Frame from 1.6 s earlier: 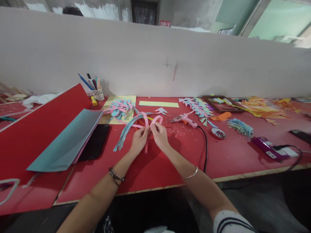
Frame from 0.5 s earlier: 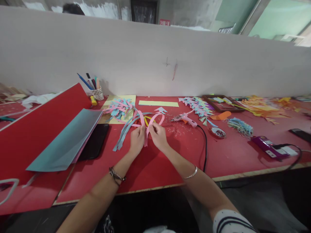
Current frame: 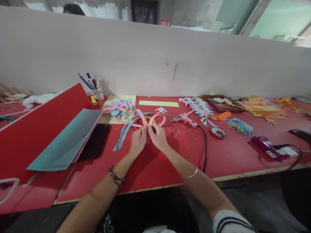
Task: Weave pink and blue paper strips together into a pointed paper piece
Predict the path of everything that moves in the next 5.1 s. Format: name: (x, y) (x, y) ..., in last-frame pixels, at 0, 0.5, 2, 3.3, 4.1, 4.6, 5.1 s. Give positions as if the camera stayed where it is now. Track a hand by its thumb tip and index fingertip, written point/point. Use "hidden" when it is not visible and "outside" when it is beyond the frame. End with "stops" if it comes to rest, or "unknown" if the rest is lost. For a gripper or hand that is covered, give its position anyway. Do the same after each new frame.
pink paper strip: (159, 115) (164, 123) (157, 114) (157, 114) (151, 118) (154, 115) (144, 124)
pink paper strip: (143, 119) (145, 119) (143, 119) (142, 119) (136, 126) (146, 126) (146, 126)
left hand: (148, 126)/(147, 135) (147, 126)/(145, 136) (145, 125)/(144, 134) (146, 124)/(143, 136) (135, 139)/(130, 151) (151, 128)/(145, 111) (137, 116)/(142, 114)
right hand: (149, 126)/(151, 132) (147, 127)/(150, 134) (149, 126)/(152, 134) (146, 127)/(148, 134) (148, 124)/(150, 130) (161, 117)/(164, 130) (154, 136)/(158, 143)

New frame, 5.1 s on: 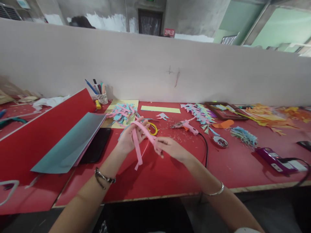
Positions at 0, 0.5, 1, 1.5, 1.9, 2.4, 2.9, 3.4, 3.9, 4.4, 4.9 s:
pink paper strip: (145, 131) (162, 142) (151, 150) (148, 149) (154, 139) (154, 141) (155, 137) (153, 137) (155, 137) (151, 132) (152, 127)
left hand: (138, 122)/(143, 120) (157, 142)/(152, 145) (155, 134)/(158, 147) (158, 145)/(156, 156) (155, 140)/(152, 148) (154, 143)/(153, 148) (152, 136)/(150, 138) (151, 135)/(150, 135) (148, 133)/(149, 136) (139, 128)/(142, 131) (135, 125)/(137, 126)
right hand: (154, 144)/(158, 151) (151, 140)/(147, 131) (160, 135)/(159, 138) (163, 136)/(157, 133) (159, 134)/(157, 137) (153, 144)/(151, 143) (155, 139)/(155, 141) (154, 137)/(156, 142) (155, 140)/(155, 141) (160, 135)/(159, 137) (166, 126)/(165, 129)

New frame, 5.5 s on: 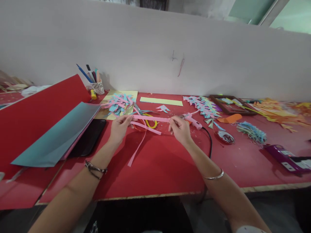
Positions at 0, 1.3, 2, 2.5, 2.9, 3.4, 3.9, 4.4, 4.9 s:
pink paper strip: (152, 118) (150, 152) stops
pink paper strip: (145, 135) (154, 133) (157, 129) (154, 133) stops
left hand: (132, 117)/(135, 119) (153, 138)/(152, 140) (149, 132)/(149, 134) (151, 135)/(154, 134) (147, 130)/(147, 132) (149, 132)/(147, 137) (148, 129)/(148, 134) stops
right hand: (169, 119)/(171, 128) (156, 135)/(158, 138) (163, 127)/(167, 128) (154, 135)/(153, 136) (158, 131)/(157, 130) (154, 134)/(157, 139) (156, 133)/(155, 136) (154, 133)/(153, 137) (154, 137)/(155, 139)

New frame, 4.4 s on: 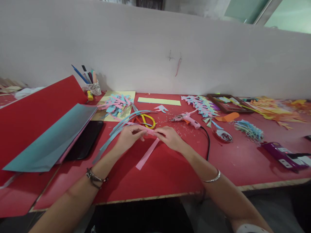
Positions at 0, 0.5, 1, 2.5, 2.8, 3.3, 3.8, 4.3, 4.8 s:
pink paper strip: (151, 132) (152, 132) (151, 130) (145, 128) (147, 127) (148, 131) (151, 129) (150, 128) (149, 128)
left hand: (147, 132)/(148, 135) (146, 130)/(146, 133) (142, 125)/(141, 127) (134, 120)/(133, 124) (133, 120)/(134, 124) (140, 123)/(140, 127) (141, 124)/(141, 127) (138, 123)/(139, 125) (138, 123)/(138, 124)
right hand: (153, 134)/(151, 138) (152, 137)/(154, 139) (157, 137)/(152, 128) (154, 136)/(159, 141) (157, 130)/(164, 137) (151, 139)/(147, 132) (152, 135)/(158, 138) (156, 131)/(157, 132) (155, 131)/(156, 129)

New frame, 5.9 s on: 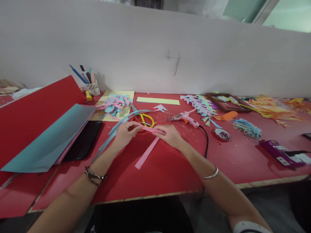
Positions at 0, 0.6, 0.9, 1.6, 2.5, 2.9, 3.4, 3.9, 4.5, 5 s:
pink paper strip: (151, 130) (149, 124) (149, 121) (150, 118) (145, 147) (136, 143) stops
pink paper strip: hidden (146, 129) (146, 129) (146, 129) (139, 126) (145, 122) (141, 104) (155, 92) (134, 155) (143, 159)
bunch of blue paper strips: (117, 128) (117, 128) (117, 128) (117, 128) (117, 128) (117, 128) (119, 145) (122, 140) stops
left hand: (142, 127)/(142, 129) (137, 123)/(136, 126) (134, 121)/(133, 124) (132, 119)/(132, 123) (147, 183)/(154, 164) (138, 168)/(144, 156) (139, 112)/(142, 111) (128, 114)/(128, 122) (142, 139)/(139, 155) (149, 166)/(137, 180)
right hand: (152, 133)/(150, 132) (158, 124)/(159, 129) (161, 121)/(163, 124) (169, 116)/(169, 124) (150, 131)/(149, 128) (147, 124)/(149, 128) (145, 101)/(144, 106) (183, 80)/(184, 87) (138, 158)/(141, 157) (140, 166)/(134, 161)

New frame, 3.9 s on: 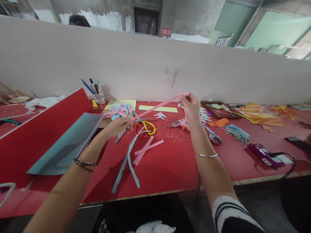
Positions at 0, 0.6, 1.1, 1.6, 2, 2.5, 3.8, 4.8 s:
pink paper strip: (158, 106) (144, 156) (150, 160) (145, 154) (141, 154) (144, 159) (142, 160) (139, 162)
left hand: (135, 122)/(134, 129) (148, 143)/(145, 157) (154, 165)/(145, 178) (141, 151)/(139, 159) (141, 157)/(141, 160) (143, 159)/(142, 164) (139, 158)/(137, 163) (134, 161)/(137, 161)
right hand: (180, 96)/(181, 100) (146, 159)/(148, 158) (146, 166)/(141, 162) (147, 157)/(151, 163) (142, 158)/(142, 162) (141, 161)/(147, 163) (142, 164)/(141, 164) (141, 170)/(138, 154)

